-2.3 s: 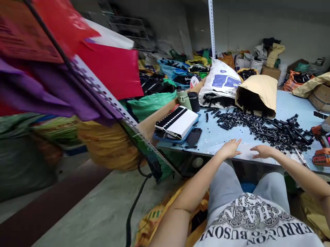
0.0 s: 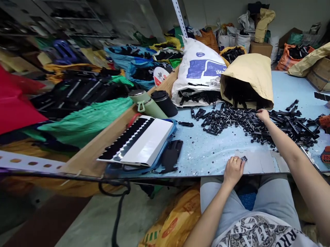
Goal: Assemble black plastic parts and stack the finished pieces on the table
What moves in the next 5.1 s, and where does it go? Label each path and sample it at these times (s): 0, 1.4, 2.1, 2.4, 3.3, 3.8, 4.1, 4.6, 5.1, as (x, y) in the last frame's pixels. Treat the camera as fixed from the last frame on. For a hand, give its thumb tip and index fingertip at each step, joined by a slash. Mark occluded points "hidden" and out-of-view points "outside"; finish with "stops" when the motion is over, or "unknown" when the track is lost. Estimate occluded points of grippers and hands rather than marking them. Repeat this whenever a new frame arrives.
long black plastic housing: hidden (253, 149) (253, 151) (243, 153) (245, 159) (247, 159) (249, 160) (246, 161) (247, 156)
short black plastic clip: (243, 159) (243, 156) (249, 150) hidden hidden hidden hidden hidden hidden
thin black plastic arm: hidden hidden hidden hidden (269, 157) (261, 125) (261, 169) (259, 165) (268, 158)
left hand: (243, 162)/(242, 163) (243, 156)/(241, 151) (247, 154)/(247, 144) (239, 157)/(237, 147) (246, 161)/(248, 154) (249, 162)/(251, 155) (252, 162)/(255, 156) (257, 170)/(254, 157) (247, 130)/(244, 130)
right hand: (256, 115)/(257, 113) (252, 152)/(248, 145) (253, 157)/(249, 143) (248, 154)/(242, 145) (276, 161)/(280, 159) (266, 128)/(268, 128) (270, 168)/(271, 164) (267, 165)/(268, 161) (283, 140)/(288, 141)

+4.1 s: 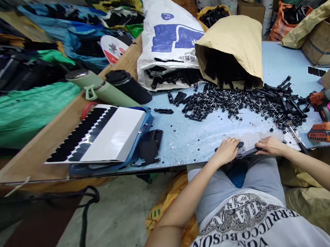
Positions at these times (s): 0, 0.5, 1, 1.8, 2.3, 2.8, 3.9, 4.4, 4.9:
long black plastic housing: (236, 145) (233, 147) (234, 141) (234, 143) (234, 142) (232, 143) (241, 187) (235, 149) (242, 166)
thin black plastic arm: (249, 152) (247, 149) (255, 142) (255, 142) (252, 143) (249, 142) (261, 186) (256, 141) (256, 164)
left hand: (238, 148)/(241, 142) (243, 155)/(240, 143) (233, 115)/(230, 115) (223, 146)/(223, 142) (221, 148)/(224, 141) (222, 148)/(224, 142) (232, 179)/(237, 182) (230, 142)/(227, 136) (233, 166)/(225, 166)
right hand: (257, 153)/(258, 148) (253, 151)/(255, 145) (270, 124)/(276, 124) (256, 129)/(254, 125) (250, 139)/(247, 137) (246, 138)/(243, 140) (263, 172)/(256, 173) (236, 157)/(237, 144) (258, 171)/(261, 159)

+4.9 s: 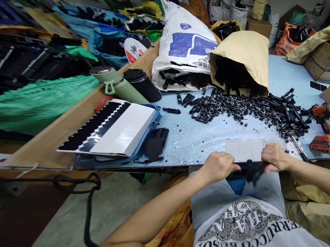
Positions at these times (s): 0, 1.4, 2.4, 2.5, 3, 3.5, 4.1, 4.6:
long black plastic housing: (246, 169) (229, 124) stops
long black plastic housing: hidden (247, 142) (240, 136) (240, 137) (240, 145) (235, 146) (240, 147) (236, 148)
short black plastic clip: hidden (184, 105) (235, 137) (235, 137) hidden hidden hidden hidden
thin black plastic arm: hidden hidden hidden hidden (287, 109) (271, 126) (260, 133) (251, 153)
left hand: (240, 168)/(231, 168) (197, 110)/(192, 106) (233, 138)/(235, 128) (234, 138)/(236, 129) (234, 149)/(243, 144) (231, 148)/(236, 144) (239, 149)/(241, 145) (250, 158)/(246, 144)
right hand: (264, 175)/(266, 165) (257, 148)/(252, 140) (242, 142)/(238, 128) (241, 143)/(238, 129) (287, 109)/(287, 106) (273, 124)/(269, 120) (261, 138)/(263, 138) (254, 155)/(256, 152)

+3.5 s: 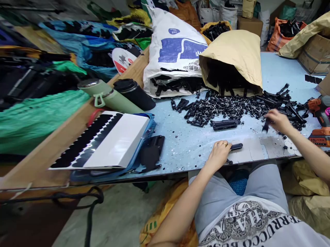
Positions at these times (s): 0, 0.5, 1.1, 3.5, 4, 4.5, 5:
long black plastic housing: (233, 148) (237, 148) (233, 150) hidden (243, 151) (244, 149) (250, 202)
thin black plastic arm: (267, 124) (257, 132) (249, 153) hidden hidden (254, 150) (264, 199)
left hand: (228, 150)/(234, 145) (237, 151)/(238, 146) (248, 159)/(243, 145) unknown
right hand: (269, 122)/(265, 118) (258, 137)/(260, 137) (252, 155)/(254, 151) unknown

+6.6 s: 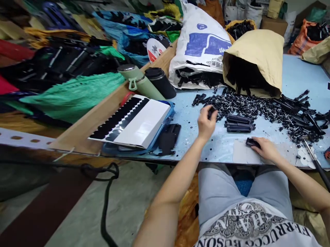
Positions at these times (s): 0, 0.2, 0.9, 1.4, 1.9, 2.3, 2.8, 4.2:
long black plastic housing: (254, 143) (256, 144) (256, 149) (251, 141) (244, 150) (238, 147) (239, 149) (249, 149)
short black plastic clip: (211, 112) (235, 138) (246, 144) (248, 142) hidden hidden hidden hidden
thin black plastic arm: hidden hidden hidden hidden hidden (285, 102) (261, 156) (268, 152)
left hand: (217, 113)/(213, 108) (237, 141)/(238, 133) (247, 148)/(248, 139) (247, 147)/(248, 136) (242, 149)/(244, 138) (243, 151)/(249, 143) (248, 151)/(251, 144) (269, 118)/(270, 118)
right hand: (254, 149)/(253, 140) (253, 144)/(252, 134) (254, 143)/(249, 134) (252, 149)/(249, 133) (265, 123)/(263, 116) (286, 110)/(281, 106) (269, 154)/(269, 152) (280, 130)/(278, 130)

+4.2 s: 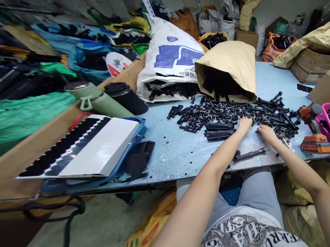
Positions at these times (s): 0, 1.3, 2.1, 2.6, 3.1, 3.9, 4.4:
long black plastic housing: (233, 154) (228, 154) (234, 156) (233, 156) (250, 200) (221, 148) (221, 148)
thin black plastic arm: (252, 154) (249, 154) (250, 156) (245, 157) hidden hidden hidden
left hand: (249, 121)/(250, 121) (207, 158)/(215, 157) (239, 163)/(236, 150) (234, 160)/(228, 157) (230, 221)/(246, 178) unknown
right hand: (260, 131)/(259, 131) (241, 152)/(238, 151) (243, 161)/(239, 151) (246, 160)/(254, 153) (248, 172)/(234, 163) (220, 117)/(222, 108) (223, 111)/(228, 108)

